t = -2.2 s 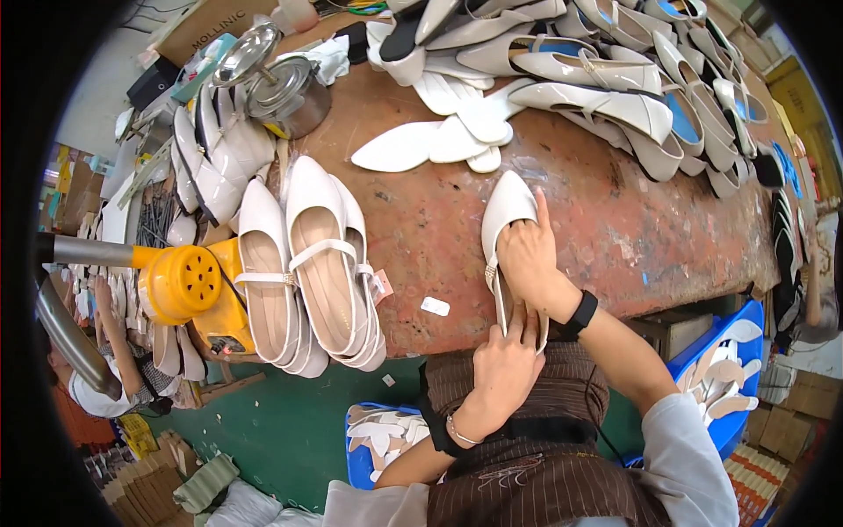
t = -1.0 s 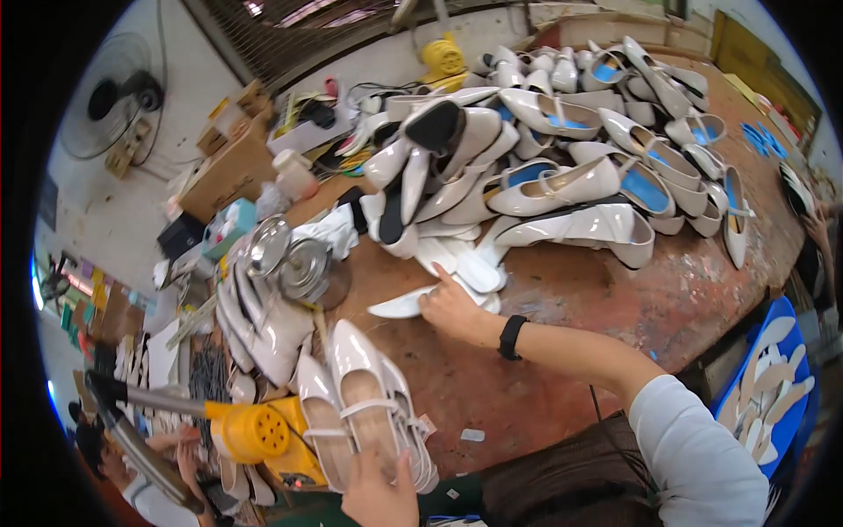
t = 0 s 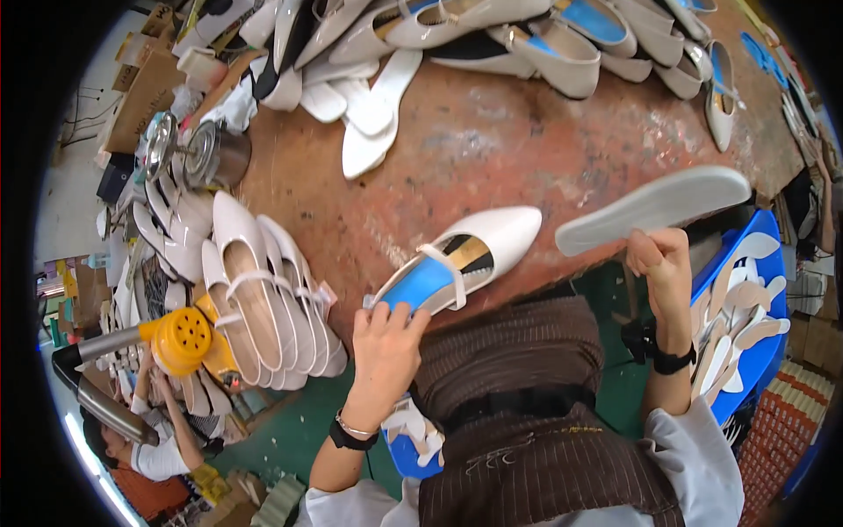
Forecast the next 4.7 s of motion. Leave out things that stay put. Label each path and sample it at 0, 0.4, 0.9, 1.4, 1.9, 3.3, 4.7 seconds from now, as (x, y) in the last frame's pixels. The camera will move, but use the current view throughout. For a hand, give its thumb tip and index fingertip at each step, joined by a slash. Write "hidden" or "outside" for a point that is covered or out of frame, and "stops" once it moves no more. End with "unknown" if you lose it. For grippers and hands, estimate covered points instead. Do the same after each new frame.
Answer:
white pointed shoe with strap: (458, 261) (455, 270) (441, 276) (435, 275) (440, 287) (434, 233) (237, 283)
white and beige insole: (655, 208) (640, 210) (480, 267) (464, 283) (461, 279) (440, 254) (241, 300)
left hand: (421, 329)/(416, 321) (461, 307)/(451, 302) (450, 328)/(411, 310) (442, 347)/(340, 304) (416, 319)/(404, 292) (478, 324)/(470, 298) (299, 341)/(270, 338)
right hand: (638, 228)/(640, 263) (654, 213)/(626, 171) (459, 305)/(446, 292) (434, 311)/(423, 298) (432, 323)/(416, 315) (445, 232)/(437, 195) (391, 100)/(394, 110)

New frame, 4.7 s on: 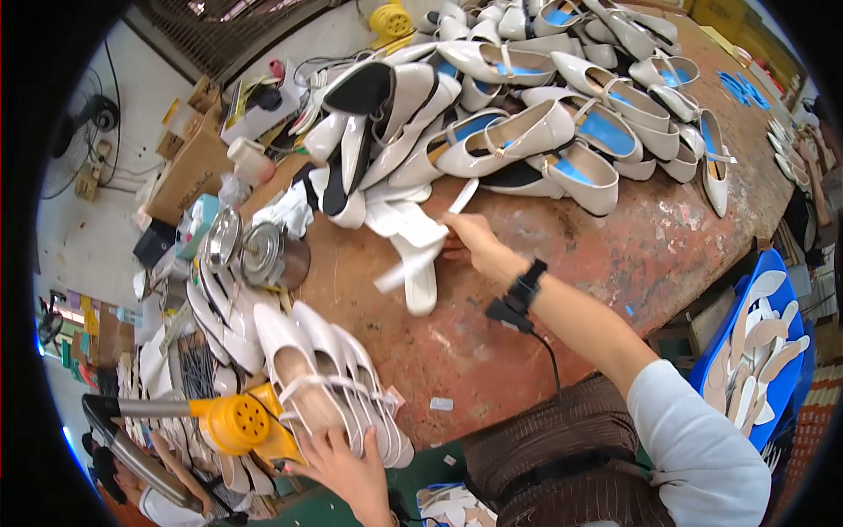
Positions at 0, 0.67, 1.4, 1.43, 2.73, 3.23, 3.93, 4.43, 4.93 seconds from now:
white pointed shoe with strap: (507, 141) (551, 132) (478, 390) (477, 389) (508, 352) (507, 349) (505, 346) (449, 367) (287, 374)
white and beige insole: (428, 240) (681, 303) (512, 378) (507, 379) (504, 349) (508, 371) (507, 360) (445, 387) (292, 389)
white and beige insole: hidden (483, 252) (483, 252) (483, 252) (483, 252) (483, 252) (483, 252) (483, 252) (495, 224)
left hand: (370, 435)/(341, 431) (591, 145)/(546, 127) (481, 428)/(399, 403) (483, 428)/(396, 407) (536, 424)/(524, 393) (544, 417)/(534, 392) (545, 422)/(536, 392) (472, 456)/(461, 445) (346, 429)/(317, 427)
right hand: (442, 220)/(444, 227) (689, 282)/(658, 278) (500, 403)/(485, 395) (490, 409)/(476, 401) (511, 307)/(509, 282) (502, 337)/(495, 323) (510, 343)/(507, 323) (524, 275)/(508, 259) (514, 252)/(503, 205)

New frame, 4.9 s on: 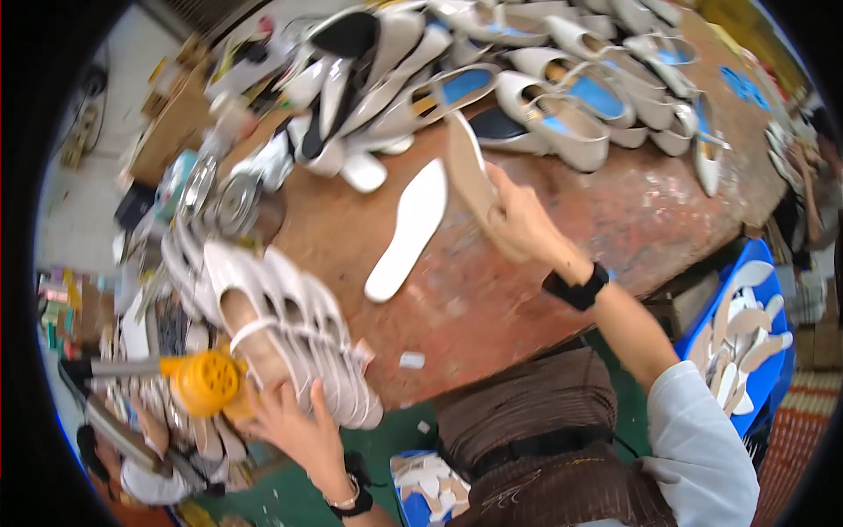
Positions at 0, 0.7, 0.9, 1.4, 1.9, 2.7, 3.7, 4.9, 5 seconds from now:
white pointed shoe with strap: (553, 120) (559, 197) (509, 336) (475, 358) (470, 360) (492, 303) (481, 303) (249, 323) (257, 320)
white and beige insole: (474, 178) (681, 299) (655, 261) (508, 343) (488, 353) (489, 299) (482, 318) (253, 341) (260, 339)
left hand: (315, 388)/(286, 386) (577, 265)/(561, 256) (457, 392)/(453, 392) (480, 404)/(382, 374) (481, 408)/(391, 370) (508, 382)/(488, 353) (517, 389)/(509, 354) (279, 387)/(258, 387) (297, 390)/(273, 387)
right hand: (493, 210)/(484, 161) (703, 261)/(673, 245) (679, 253)/(631, 244) (492, 376)/(477, 365) (480, 383)/(457, 368) (496, 248)/(493, 220) (492, 306)/(487, 287) (434, 254)/(399, 240) (433, 255)/(398, 241)

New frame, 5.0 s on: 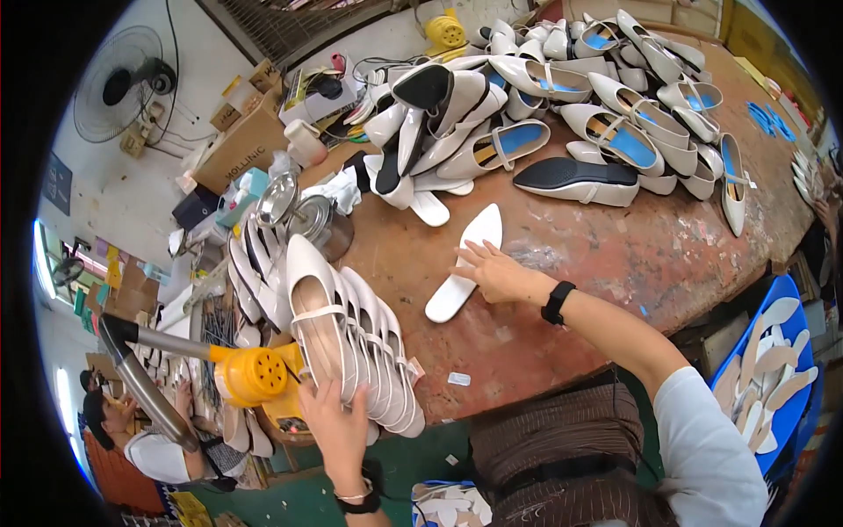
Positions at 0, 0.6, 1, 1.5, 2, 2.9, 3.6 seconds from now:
white pointed shoe with strap: (577, 180) (577, 180) (568, 210) (525, 373) (513, 370) (517, 348) (536, 326)
white and beige insole: (465, 263) (713, 243) (720, 317) (604, 348) (539, 376) (530, 343) (541, 344)
left hand: (350, 387)/(326, 381) (584, 205)/(582, 220) (578, 225)/(569, 220) (505, 412)/(469, 377) (519, 421)/(432, 371) (513, 395)/(485, 369) (565, 402)/(561, 382)
right hand: (486, 284)/(455, 269) (727, 227)/(712, 205) (747, 296)/(713, 282) (592, 368)/(580, 353) (512, 398)/(504, 389) (542, 347)/(534, 330) (536, 327)/(534, 299)

